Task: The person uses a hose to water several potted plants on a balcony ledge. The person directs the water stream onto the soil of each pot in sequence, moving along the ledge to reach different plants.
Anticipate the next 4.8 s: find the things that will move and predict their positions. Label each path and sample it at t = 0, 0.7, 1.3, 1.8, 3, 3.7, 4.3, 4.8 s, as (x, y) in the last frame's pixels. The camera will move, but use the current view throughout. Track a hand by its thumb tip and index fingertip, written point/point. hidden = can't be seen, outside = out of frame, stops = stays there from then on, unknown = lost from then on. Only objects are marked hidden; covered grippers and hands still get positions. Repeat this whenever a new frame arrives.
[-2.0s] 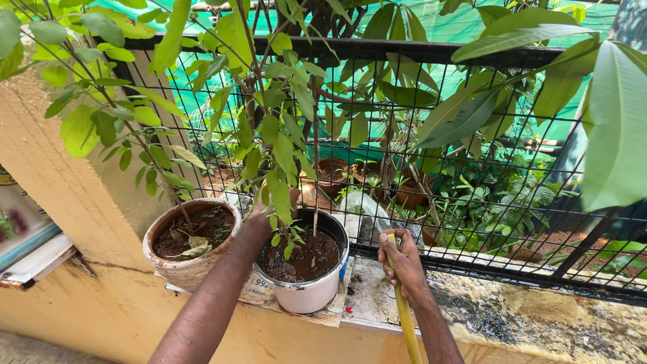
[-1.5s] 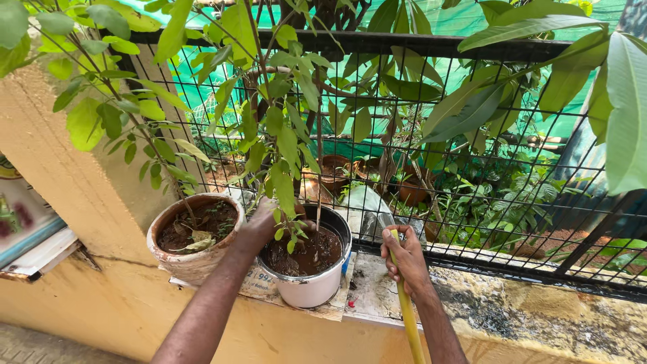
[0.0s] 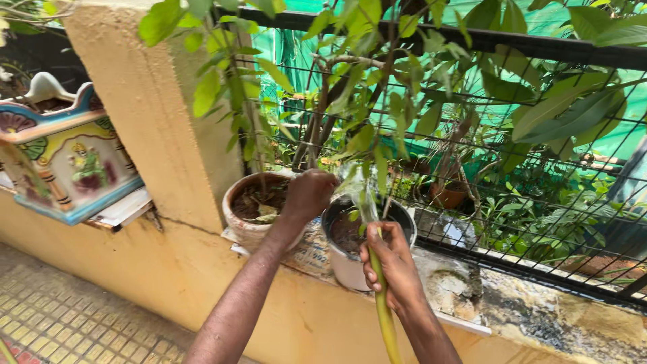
yellow-green garden hose: (383, 306) (303, 328) (306, 325) (316, 304) (306, 290) stops
left hand: (328, 191)/(331, 186) (290, 209)/(288, 200) (295, 197)/(288, 199) (316, 155)/(312, 156) (297, 174)/(296, 166) (278, 161)/(285, 152) (283, 186)/(286, 178) (287, 168)/(285, 168)
right hand: (374, 228)/(372, 232) (298, 239)/(305, 239) (305, 234)/(311, 235) (319, 217)/(326, 220) (300, 210)/(307, 215) (301, 213)/(308, 218) (304, 215)/(310, 219) (306, 215)/(314, 218)

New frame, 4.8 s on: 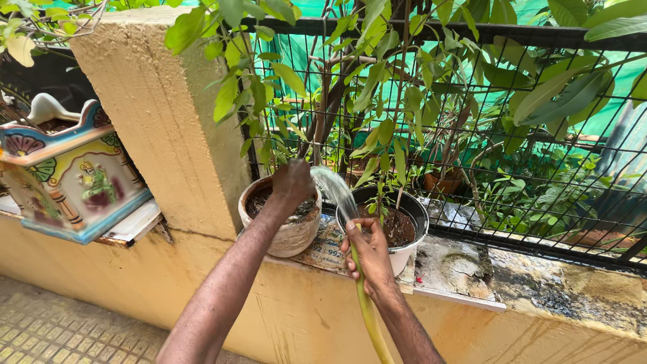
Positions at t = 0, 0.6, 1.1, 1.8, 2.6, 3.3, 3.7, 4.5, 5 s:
yellow-green garden hose: (363, 298) (373, 300) (373, 301) (339, 347) outside outside outside outside outside
left hand: (309, 176)/(306, 176) (340, 174)/(341, 162) (342, 180)/(350, 165) (324, 293)/(335, 264) outside outside outside outside outside
right hand: (349, 223)/(353, 225) (366, 220)/(370, 220) (369, 223)/(374, 222) (361, 262)/(369, 263) (133, 297)/(153, 295) outside outside outside outside

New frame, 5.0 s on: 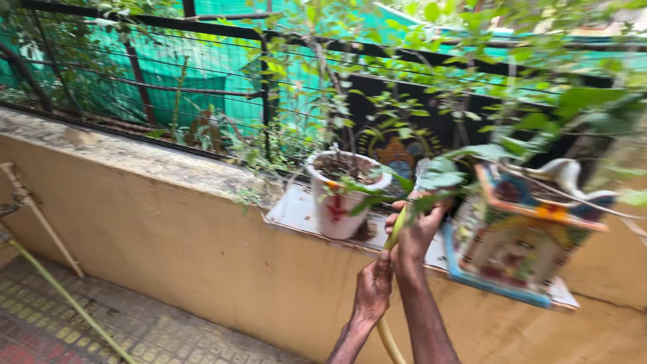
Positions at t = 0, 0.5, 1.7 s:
yellow-green garden hose: (390, 244) (295, 240) (350, 238)
left hand: (383, 255)/(388, 279) (285, 256)/(294, 282) (335, 250)/(332, 278)
right hand: (416, 197)/(424, 197) (313, 198)/(323, 199) (354, 244)/(364, 238)

